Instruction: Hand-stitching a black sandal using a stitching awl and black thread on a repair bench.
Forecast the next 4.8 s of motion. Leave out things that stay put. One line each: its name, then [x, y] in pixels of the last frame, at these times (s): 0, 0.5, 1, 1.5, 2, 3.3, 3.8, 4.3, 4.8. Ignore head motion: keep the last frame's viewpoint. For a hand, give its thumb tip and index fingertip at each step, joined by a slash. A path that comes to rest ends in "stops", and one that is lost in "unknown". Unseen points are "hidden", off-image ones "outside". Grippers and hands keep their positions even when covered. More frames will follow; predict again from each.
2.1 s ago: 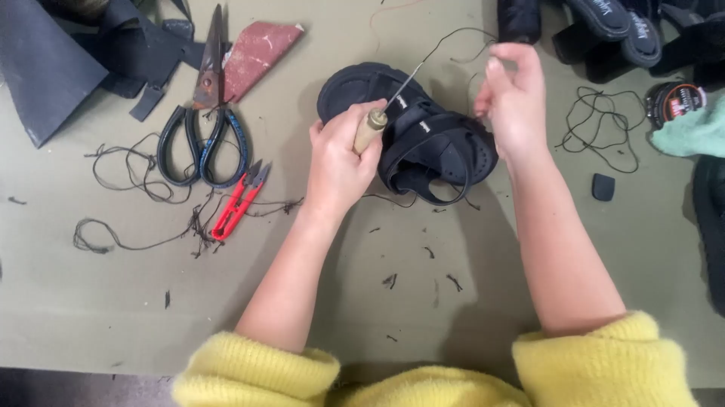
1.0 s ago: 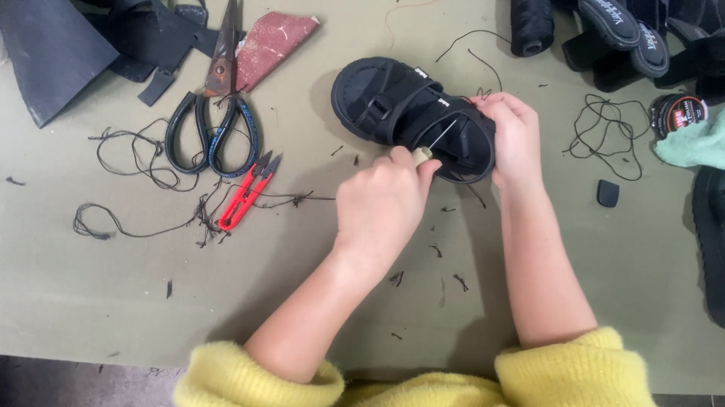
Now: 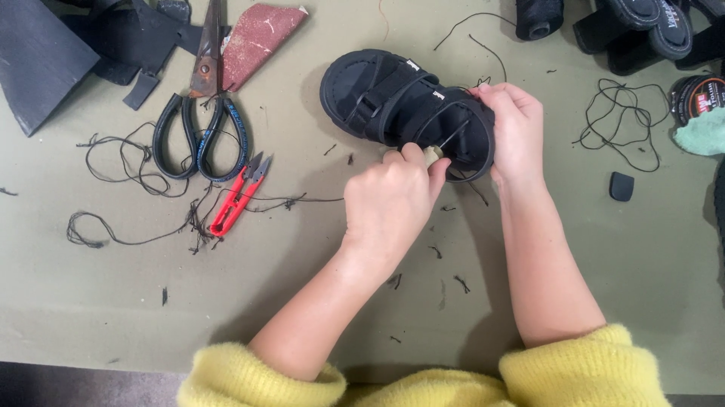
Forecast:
black strap sandal: [408, 111] [408, 111] [409, 110] [409, 111] [408, 111] [418, 126] [423, 129] [413, 126] [418, 134]
wooden-handled stitching awl: [433, 154] [427, 153] [430, 155] [427, 150] [415, 153] [332, 91] [319, 95] [313, 90] [306, 96]
black stitching thread: [481, 83] [482, 83] [483, 82] [482, 81] [480, 73] [491, 73] [490, 62] [488, 66] [523, 88]
left hand: [440, 163]/[406, 174] [434, 163]/[401, 175] [440, 163]/[404, 175] [439, 159]/[400, 174] [425, 165]/[391, 173] [353, 111]/[340, 112] [344, 116]/[331, 122] [338, 114]/[326, 120] [338, 115]/[329, 108]
right hand: [484, 84]/[472, 95] [481, 89]/[477, 102] [479, 89]/[478, 103] [482, 89]/[480, 103] [482, 87]/[478, 98] [510, 76]/[508, 84] [503, 70]/[501, 86] [514, 57]/[522, 80] [584, 39]/[573, 68]

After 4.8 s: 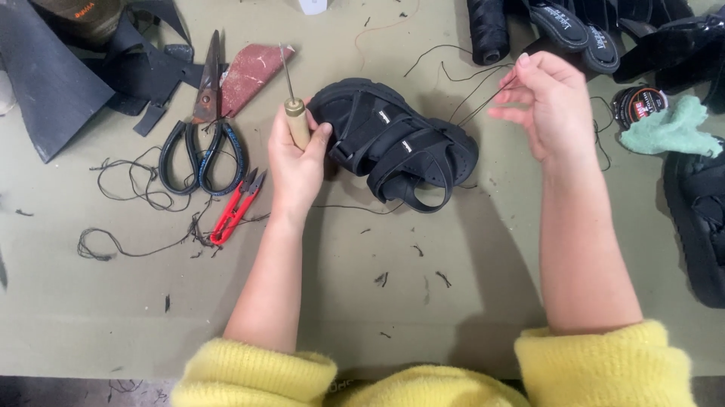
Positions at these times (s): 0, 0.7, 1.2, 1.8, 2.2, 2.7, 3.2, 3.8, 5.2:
wooden-handled stitching awl: [296, 112] [298, 111] [297, 112] [296, 112] [305, 110] [323, 206] [378, 230] [406, 235] [405, 253]
black stitching thread: [478, 99] [458, 94] [510, 139] [547, 171] [547, 171] [547, 171] [395, 211] [387, 213] [397, 217]
left hand: [323, 127]/[315, 121] [327, 122]/[317, 123] [324, 127]/[314, 127] [326, 125]/[314, 104] [330, 118]/[323, 104] [364, 199]/[312, 174] [402, 232]/[394, 238] [437, 237]/[427, 250] [428, 250]/[420, 264]
right hand: [517, 56]/[512, 79] [480, 100]/[455, 100] [624, 129]/[608, 103] [566, 143]/[565, 111] [479, 118]/[454, 120] [478, 123]/[461, 139] [485, 116]/[462, 134] [489, 112]/[458, 128] [488, 112]/[457, 131]

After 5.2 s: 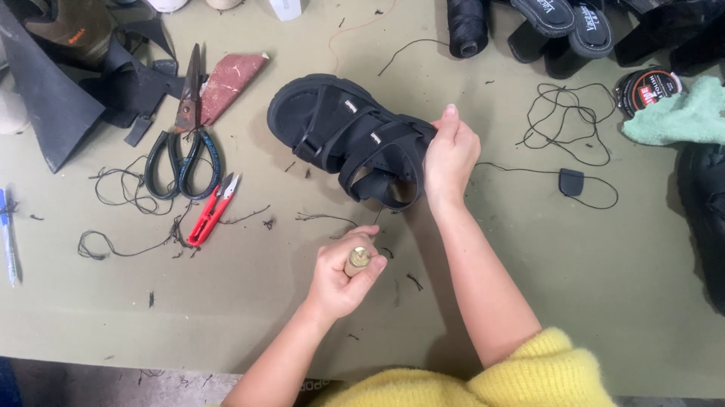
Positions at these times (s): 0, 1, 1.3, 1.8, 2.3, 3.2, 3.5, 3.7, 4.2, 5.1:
black strap sandal: [353, 136] [366, 142] [366, 142] [380, 149] [387, 148] [389, 143] [355, 170] [345, 192] [345, 189] [369, 184]
wooden-handled stitching awl: [358, 259] [74, 303] [75, 286] [68, 258] [7, 294] [392, 207] [342, 241] [301, 246] [368, 180] [402, 246]
black stitching thread: [374, 220] [292, 218] [299, 216] [302, 214] [469, 136] stops
left hand: [380, 256]/[375, 270] [127, 302]/[143, 309] [111, 285]/[134, 304] [120, 248]/[129, 275] [45, 274]/[25, 250] [377, 218]/[395, 169] [352, 249]/[355, 209] [328, 251]/[330, 240] [381, 203]/[353, 188] [397, 270]/[397, 226]
right hand: [452, 111]/[426, 132] [440, 148]/[451, 171] [511, 93]/[495, 114] [508, 100]/[507, 137] [633, 118]/[669, 99] [410, 209]/[449, 175] [398, 231]/[428, 181] [395, 233]/[413, 182] [394, 234]/[406, 188] [419, 220]/[429, 182]

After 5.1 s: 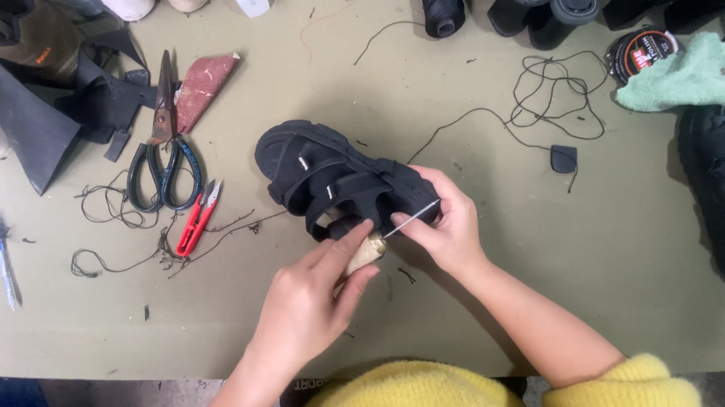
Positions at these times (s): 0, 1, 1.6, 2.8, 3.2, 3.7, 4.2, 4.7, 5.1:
black strap sandal: [343, 181] [347, 180] [348, 185] [354, 221] [354, 224] [354, 222] [362, 212] stops
wooden-handled stitching awl: [373, 245] [355, 237] [359, 245] [361, 285] [366, 288] [376, 282] [381, 273] [387, 263] [391, 262]
left hand: [370, 270]/[366, 225] [351, 252]/[342, 222] [349, 252]/[345, 283] [356, 295]/[348, 307] [360, 298]/[359, 296] [369, 278]/[377, 317] [381, 288]/[366, 284] [389, 279]/[372, 275] [383, 256]/[393, 300]
right hand: [394, 215]/[402, 175] [398, 210]/[406, 170] [397, 217]/[416, 190] [413, 264]/[375, 201] [416, 265]/[375, 204] [428, 260]/[378, 199] [435, 250]/[389, 189] stops

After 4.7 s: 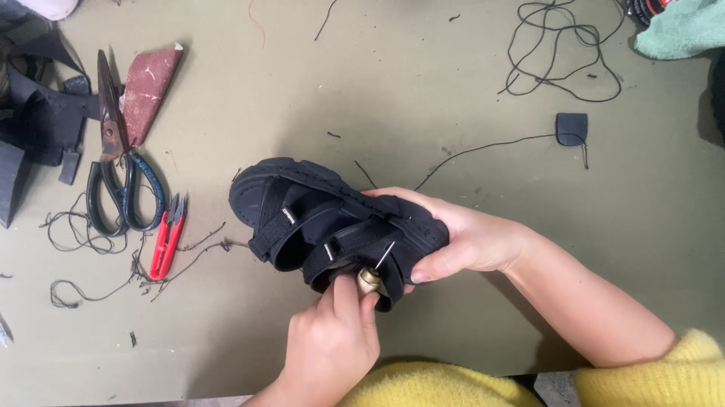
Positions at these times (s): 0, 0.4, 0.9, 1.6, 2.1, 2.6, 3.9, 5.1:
black strap sandal: [335, 226] [336, 228] [347, 221] [349, 216] [346, 217] [326, 168] [305, 168] [311, 164]
wooden-handled stitching awl: [368, 279] [368, 284] [380, 269] [385, 256] [387, 251] [348, 219] [325, 226] [330, 222]
black stitching thread: [481, 146] [481, 146] [481, 146] [481, 146] [481, 146] [481, 146] [451, 147] [397, 160]
left hand: [371, 298]/[353, 293] [356, 282]/[376, 324] [366, 268]/[383, 306] [381, 265]/[379, 281] [383, 261]/[378, 277] [344, 235]/[336, 229] [316, 235]/[313, 241] [324, 237]/[323, 232]
right hand: [412, 277]/[359, 201] [412, 277]/[360, 203] [420, 267]/[369, 198] [420, 267]/[371, 198] [421, 266]/[373, 195] [379, 259]/[373, 146] [507, 123]/[503, 139] [392, 170]/[388, 159]

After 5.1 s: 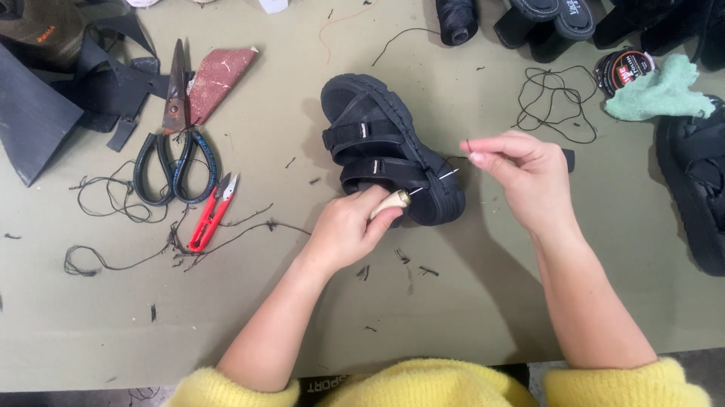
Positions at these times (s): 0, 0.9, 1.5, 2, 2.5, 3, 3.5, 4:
black strap sandal: [391, 149] [391, 149] [385, 144] [384, 139] [381, 136] [369, 136] stops
wooden-handled stitching awl: [398, 200] [400, 200] [404, 195] [407, 191] [406, 183] [404, 178] [400, 185] [399, 190]
black stitching thread: [455, 157] [467, 163] [454, 153] [452, 146] [447, 140] [436, 128] stops
left hand: [395, 211]/[387, 211] [397, 212]/[388, 205] [407, 210]/[392, 204] [409, 201]/[398, 203] [407, 200]/[392, 203] [393, 181]/[406, 207] [401, 198]/[392, 207] [401, 202]/[389, 212]
right hand: [468, 156]/[466, 146] [464, 183]/[474, 175] [474, 173]/[459, 159] [434, 172]/[455, 159] [433, 161]/[449, 153] [433, 145]/[440, 142] stops

